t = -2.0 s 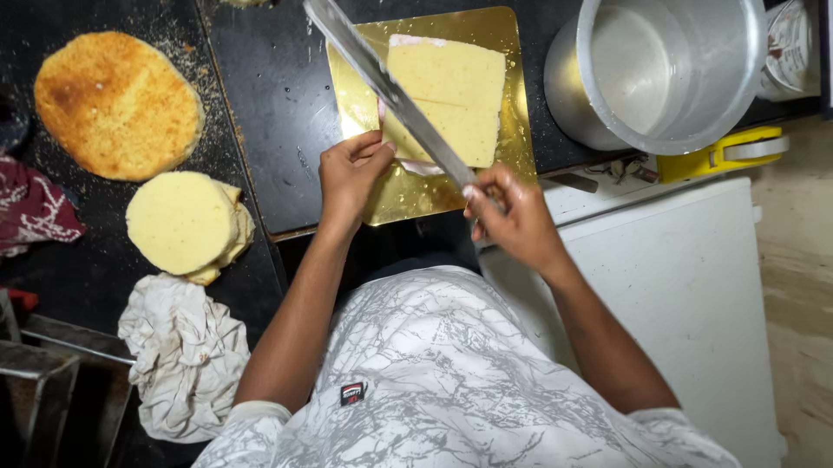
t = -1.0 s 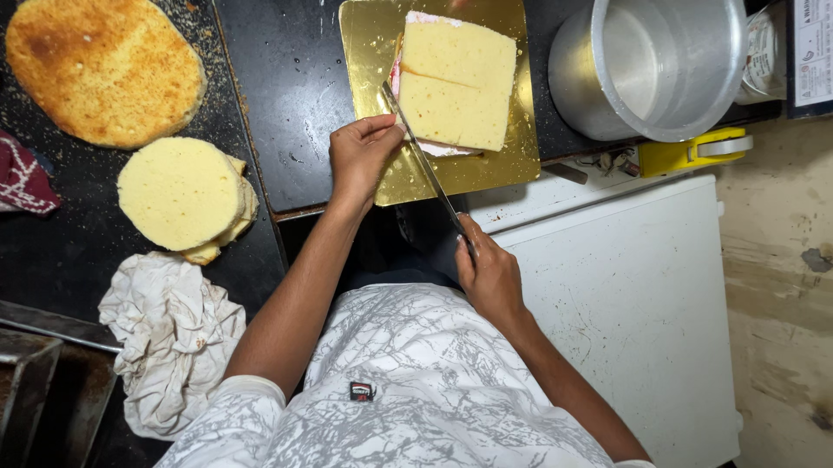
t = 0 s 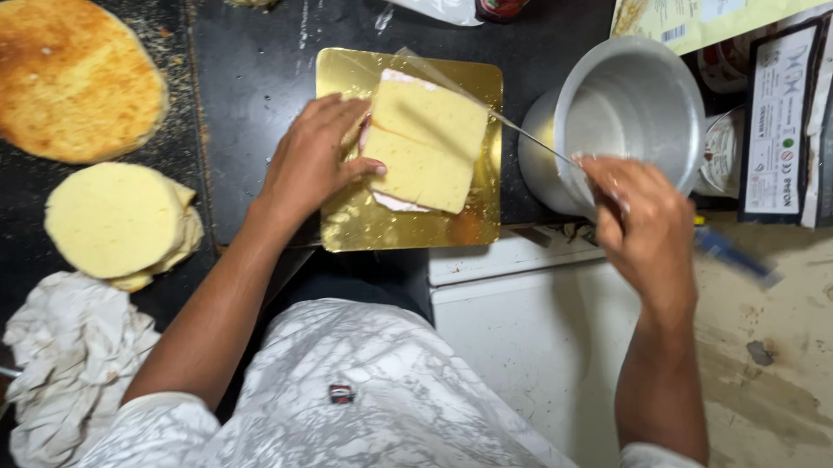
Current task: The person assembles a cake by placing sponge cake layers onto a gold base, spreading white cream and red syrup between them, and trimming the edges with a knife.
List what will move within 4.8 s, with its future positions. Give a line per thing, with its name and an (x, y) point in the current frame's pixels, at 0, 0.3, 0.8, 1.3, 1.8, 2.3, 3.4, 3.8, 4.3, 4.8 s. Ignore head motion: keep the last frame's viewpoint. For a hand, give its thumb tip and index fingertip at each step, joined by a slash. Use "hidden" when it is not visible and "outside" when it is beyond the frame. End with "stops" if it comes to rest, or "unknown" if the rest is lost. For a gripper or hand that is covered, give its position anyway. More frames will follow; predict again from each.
long knife with blue handle: (553, 151) (543, 76) (511, 51) (521, 51) (514, 45) (593, 51) (510, 175) (514, 189) (532, 158) (518, 139)
left hand: (383, 181)/(368, 106) (438, 191)/(434, 124) (446, 184)/(444, 101) (446, 178)/(447, 98) (443, 171)/(444, 96) (447, 140)/(442, 86) (474, 187)/(471, 120) (476, 184)/(474, 116) (491, 118)/(466, 94) (471, 84)/(478, 43)
right hand: (609, 187)/(584, 158) (590, 90)/(551, 68) (577, 25)/(530, 26) (583, 29)/(533, 29) (560, 43)/(520, 33) (654, 69)/(630, 43) (515, 219)/(518, 194) (516, 222)/(515, 200) (529, 204)/(535, 188) (488, 190)/(507, 170)

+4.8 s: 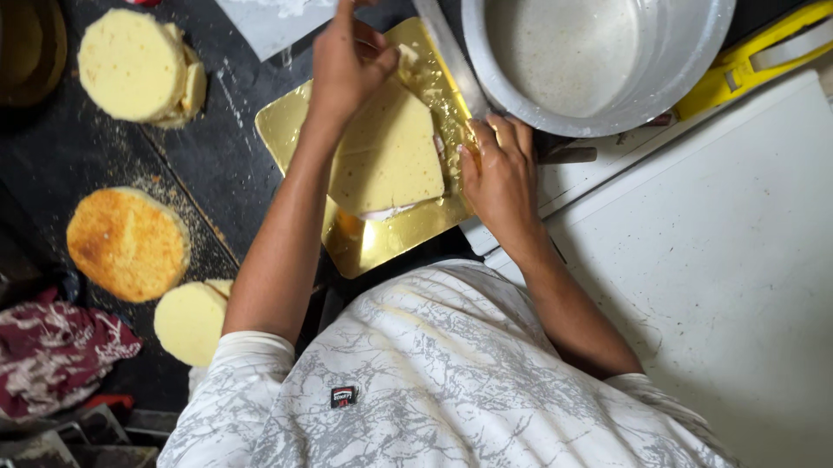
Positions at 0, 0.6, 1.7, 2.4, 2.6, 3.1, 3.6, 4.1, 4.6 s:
long knife with blue handle: (466, 85) (456, 120) stops
triangular sponge cake offcut: (406, 56) (398, 63) (372, 226) (381, 224) (367, 221) stops
left hand: (398, 53)/(379, 8) (359, 221)/(349, 196) (375, 247)/(361, 220) (381, 223)/(365, 221) (364, 242)/(356, 219) (323, 163)/(297, 129) (325, 124)/(318, 100) (416, 119)/(405, 93) (430, 174)/(421, 124)
right hand: (466, 153)/(475, 121) (417, 197)/(400, 174) (383, 232)/(372, 216) (400, 219)/(386, 206) (397, 222)/(375, 214) (361, 201)/(354, 144) (436, 135)/(432, 80) (436, 211)/(432, 142) (472, 167)/(459, 109)

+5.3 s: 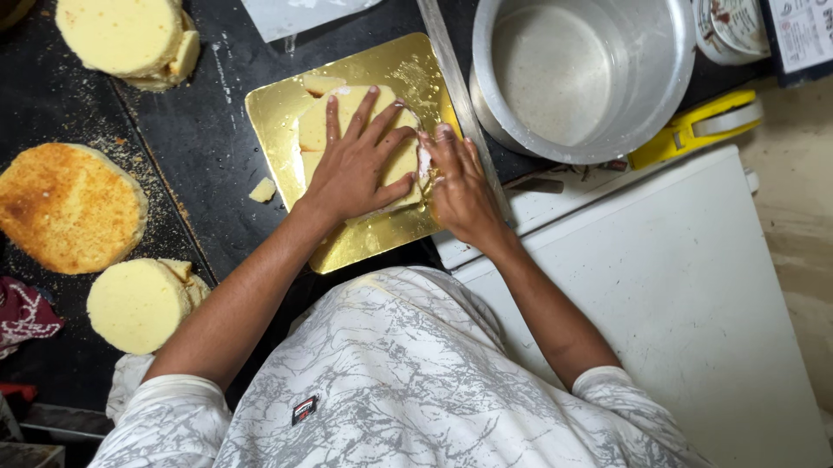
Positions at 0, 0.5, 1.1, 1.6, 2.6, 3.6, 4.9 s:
oblong sponge cake offcut: (321, 85) (328, 85) (356, 77) (449, 125) (553, 56) (440, 153) (565, 83)
left hand: (413, 177)/(409, 131) (326, 101)/(322, 98) (331, 92)/(340, 80) (318, 152)/(312, 127) (323, 184)/(319, 167) (305, 178)/(300, 160) (268, 141)/(282, 107)
right hand: (444, 174)/(435, 123) (438, 215)/(440, 170) (399, 139)/(402, 101) (439, 135)/(437, 109) (544, 75)/(539, 59) (440, 153)/(442, 139) (553, 84)/(563, 83)

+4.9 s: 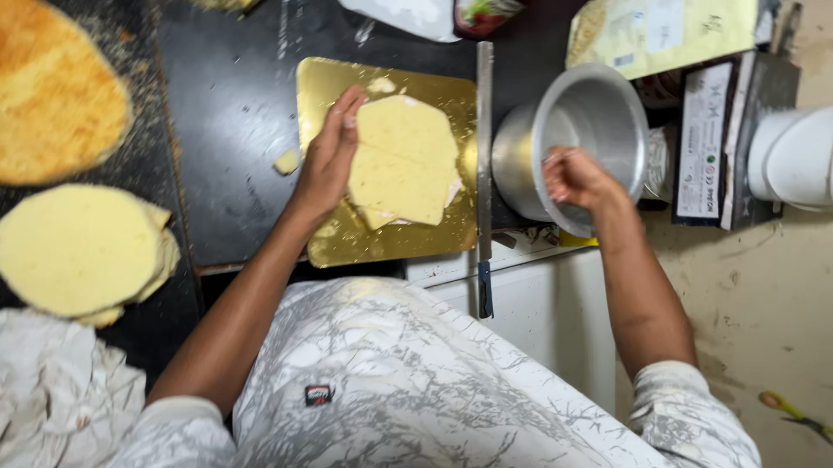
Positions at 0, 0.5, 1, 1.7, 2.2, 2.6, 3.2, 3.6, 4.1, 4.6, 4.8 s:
oblong sponge cake offcut: (552, 166) (386, 164) hidden hidden hidden hidden hidden hidden hidden hidden hidden
left hand: (349, 118)/(353, 89) (325, 126)/(351, 88) (329, 70)/(357, 53) (417, 116)/(421, 101) (439, 133)/(446, 119) (351, 76)/(375, 59) (284, 61)/(348, 43) (402, 155)/(403, 104) (394, 240)/(367, 156) (378, 209)/(358, 151) (388, 224)/(362, 163)
right hand: (547, 164)/(556, 167) (388, 139)/(396, 163) (381, 87)/(389, 118) (546, 158)/(547, 180) (518, 94)/(529, 121) (444, 102)/(453, 121) (352, 112)/(364, 141) (402, 180)/(412, 213) (408, 185)/(409, 217) (396, 159)/(383, 198) (415, 177)/(393, 179)

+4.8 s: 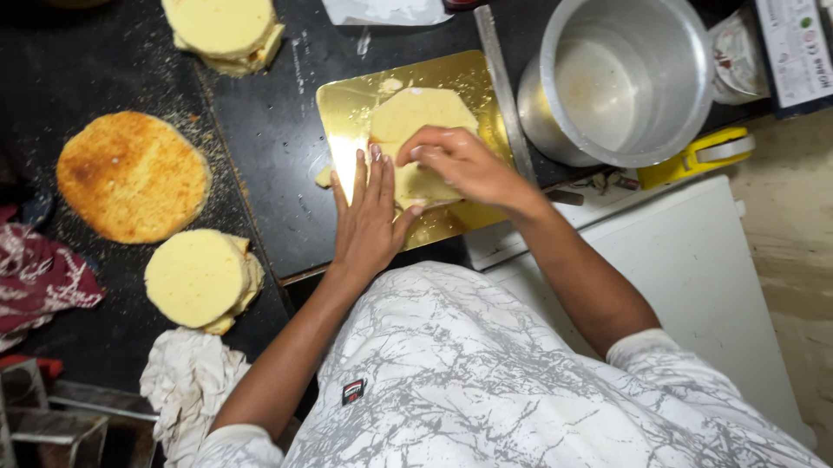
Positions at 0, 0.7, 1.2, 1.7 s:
long knife with blue handle: (510, 120) (510, 120) (517, 135) (498, 104)
left hand: (419, 206)/(383, 158) (481, 211)/(454, 139) (475, 172)/(443, 108) (393, 40)/outside
right hand: (416, 151)/(399, 160) (465, 157)/(468, 141) (522, 201)/(541, 171) (526, 179)/(529, 166)

